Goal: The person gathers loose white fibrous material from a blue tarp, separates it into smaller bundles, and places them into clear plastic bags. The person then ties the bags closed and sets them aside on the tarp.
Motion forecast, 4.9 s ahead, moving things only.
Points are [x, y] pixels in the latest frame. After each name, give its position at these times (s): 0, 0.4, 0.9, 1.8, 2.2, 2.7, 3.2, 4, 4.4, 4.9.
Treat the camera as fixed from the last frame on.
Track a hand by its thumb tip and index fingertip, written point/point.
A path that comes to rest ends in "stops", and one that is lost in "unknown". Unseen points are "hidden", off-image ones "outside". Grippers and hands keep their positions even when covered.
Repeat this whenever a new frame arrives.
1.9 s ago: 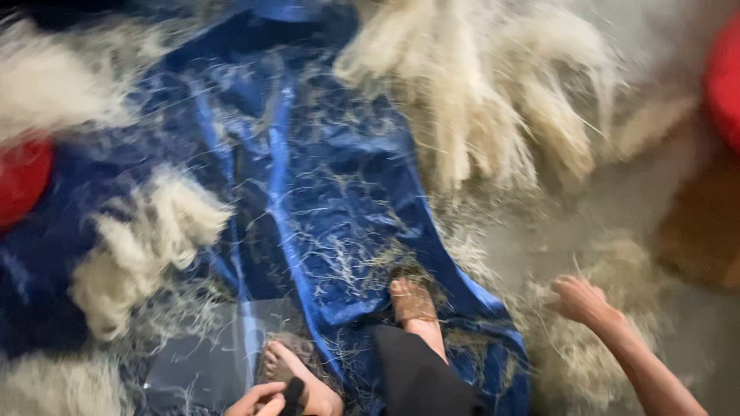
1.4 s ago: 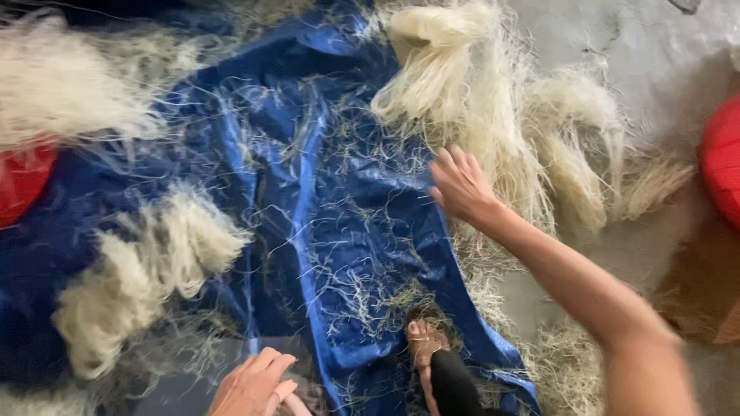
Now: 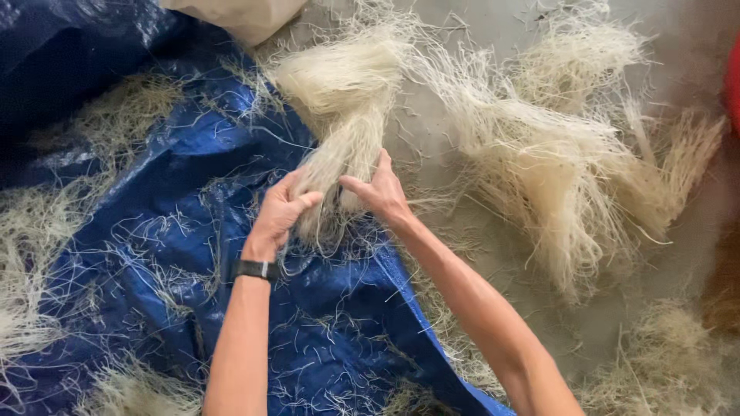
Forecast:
long thick hank of white noodles: [341, 162] [338, 188] [360, 188] [406, 201] [421, 208] [422, 223] [611, 199] [599, 160] stops
small looped bundle of white noodles: hidden [435, 182] [424, 355] [400, 415] stops
small short bundle of white noodles: hidden hidden hidden hidden hidden [406, 156] [236, 210] [281, 268] stops
wide folded bundle of white noodles: [338, 69] [338, 69] [338, 69] [338, 69] [338, 69] [338, 69] [338, 69] [348, 62] [362, 120] [362, 113]
left hand: [326, 194]/[314, 164] [307, 221]/[300, 193] [329, 234]/[328, 209] [397, 270]/[372, 248] [428, 289]/[425, 262] [404, 191]/[386, 152] [233, 244]/[220, 226] [263, 294]/[255, 281] stops
right hand: [336, 180]/[377, 146] [462, 219]/[457, 187] [467, 369]/[444, 342] [462, 262]/[458, 239] [431, 286]/[454, 247] [440, 285]/[453, 245] [631, 282]/[642, 237] [321, 108]/[278, 81] [370, 174]/[348, 166] [326, 175]/[307, 162]

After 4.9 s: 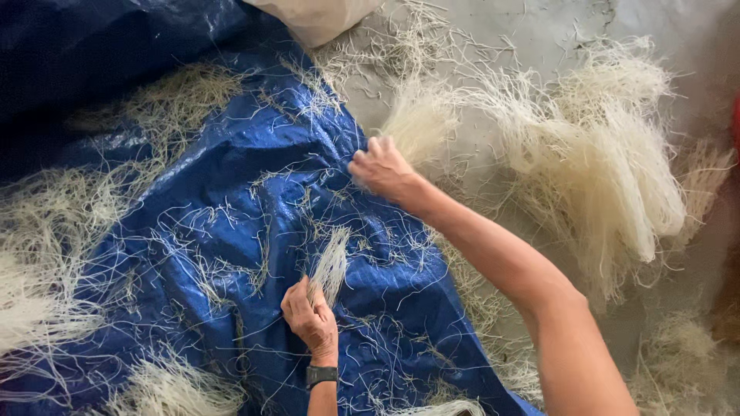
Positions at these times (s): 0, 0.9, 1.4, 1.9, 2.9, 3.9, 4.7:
small short bundle of white noodles: [330, 268] [328, 269] [330, 267] [330, 267] [268, 321] [269, 415] [333, 405]
wide folded bundle of white noodles: [416, 121] [495, 212] [450, 226] [437, 227] [436, 281] [426, 274] [426, 274]
wispy bundle of white noodle strands: hidden [499, 155] [499, 155] [499, 155] [499, 155] [567, 138] [596, 264]
left hand: [310, 294]/[305, 278] [316, 290]/[306, 280] [320, 287]/[309, 279] [320, 285]/[310, 277] [270, 354]/[269, 345] outside outside
right hand: [376, 178]/[359, 165] [505, 249]/[532, 221] [483, 245]/[508, 223] [483, 263]/[487, 240] [459, 335]/[440, 330] [591, 160]/[579, 123] [596, 316]/[610, 302]

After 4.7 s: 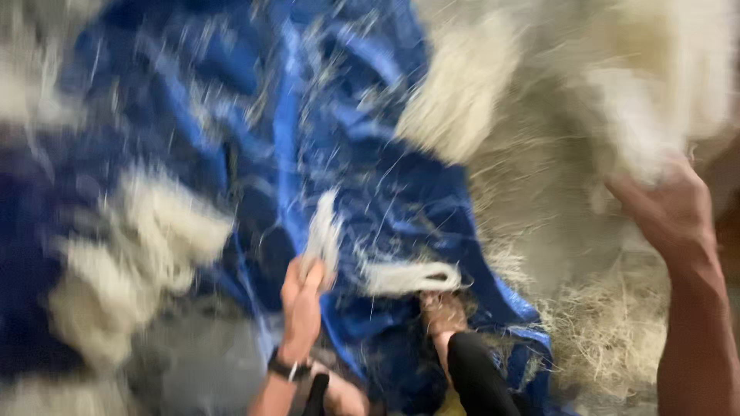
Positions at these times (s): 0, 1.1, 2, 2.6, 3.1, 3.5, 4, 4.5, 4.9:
small looped bundle of white noodles: [410, 277] [410, 277] [355, 260] [377, 256] [370, 258] stops
small short bundle of white noodles: [323, 237] [313, 269] [325, 272] stops
wispy bundle of white noodle strands: [630, 121] [405, 223] [417, 226] [417, 226] [417, 226] [412, 221] [445, 217] [380, 308] [380, 308]
left hand: [319, 267]/[318, 258] [327, 298]/[299, 282] [334, 304]/[324, 304] [373, 306]/[355, 286] [379, 313]/[360, 286] [369, 313]/[356, 297] [393, 331]/[386, 293] [367, 344]/[365, 326] outside
right hand: [606, 184]/[626, 173] [384, 269]/[384, 266] [364, 293]/[375, 288] [404, 277]/[407, 280] [386, 287]/[388, 291] [433, 255]/[454, 240] [454, 253]/[463, 257] [465, 266]/[477, 245] [468, 269]/[473, 251]

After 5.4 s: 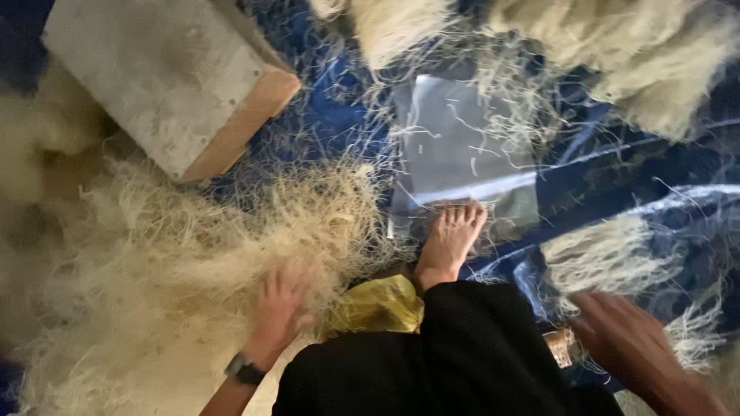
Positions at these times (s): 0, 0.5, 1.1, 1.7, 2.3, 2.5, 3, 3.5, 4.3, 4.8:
small curled white noodle scrap: hidden hidden hidden [376, 203] [423, 216] [424, 223] hidden hidden hidden hidden
left hand: [319, 318]/[314, 266] [431, 278]/[450, 251] [364, 214]/[352, 212] [372, 211]/[369, 209] [373, 177]/[360, 171] [353, 164]/[348, 167] [380, 205]/[367, 169] [299, 198]/[298, 173] [477, 207]/[478, 202] unknown
right hand: [568, 325]/[570, 299] [451, 296]/[459, 238] [388, 284]/[386, 268] [391, 218]/[386, 197] [432, 200]/[425, 198] [437, 205]/[432, 203] [462, 216]/[465, 209] [693, 385]/[678, 391] outside outside

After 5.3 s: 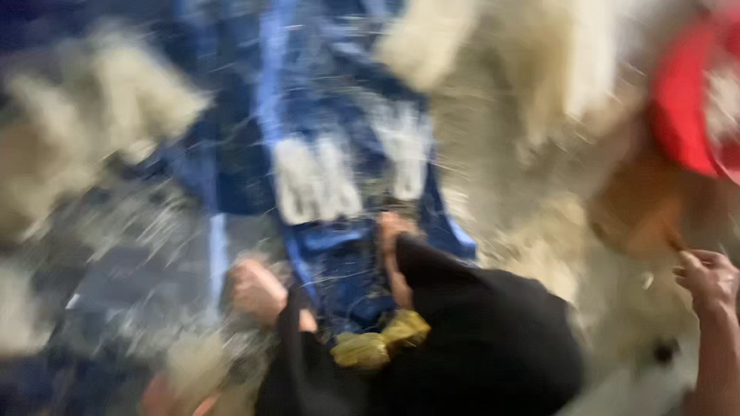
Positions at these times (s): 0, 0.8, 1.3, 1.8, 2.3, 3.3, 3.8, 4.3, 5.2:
wispy bundle of white noodle strands: [405, 148] [405, 148] [405, 148] [405, 148] [405, 148] [405, 148] [399, 148] [311, 179] [313, 189]
tangled clump of broken noodles: hidden [171, 401] [174, 366] [170, 312] [331, 178] [311, 186] stops
right hand: [679, 254]/[677, 254] [211, 393]/[128, 392] [221, 328]/[218, 314] [171, 341]/[183, 313] [316, 196]/[319, 193] [359, 214]/[362, 175] [396, 184]/[408, 193] [328, 226]/[340, 218] [326, 223]/[331, 238]

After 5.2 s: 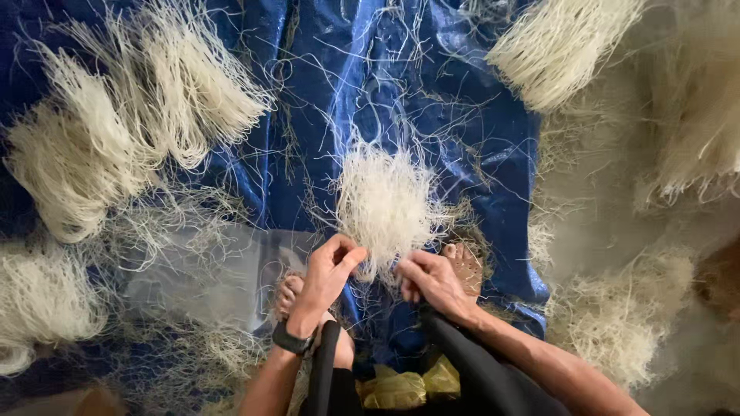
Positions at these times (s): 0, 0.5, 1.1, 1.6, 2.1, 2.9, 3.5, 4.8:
wide folded bundle of white noodles: [563, 49] [563, 49] [563, 49] [560, 17] [555, 19] outside [607, 181] [393, 270]
left hand: [366, 251]/[359, 258] [286, 280]/[282, 286] [287, 286]/[285, 286] [500, 117]/[533, 95] [487, 91]/[533, 77] [507, 98]/[519, 58] [590, 265]/[564, 175] [421, 329]/[432, 301]
right hand: [398, 260]/[400, 279] [498, 181]/[497, 170] [526, 88]/[543, 92] [503, 87]/[503, 84] [501, 81]/[500, 86] outside [513, 221]/[520, 206] [556, 186]/[537, 190]

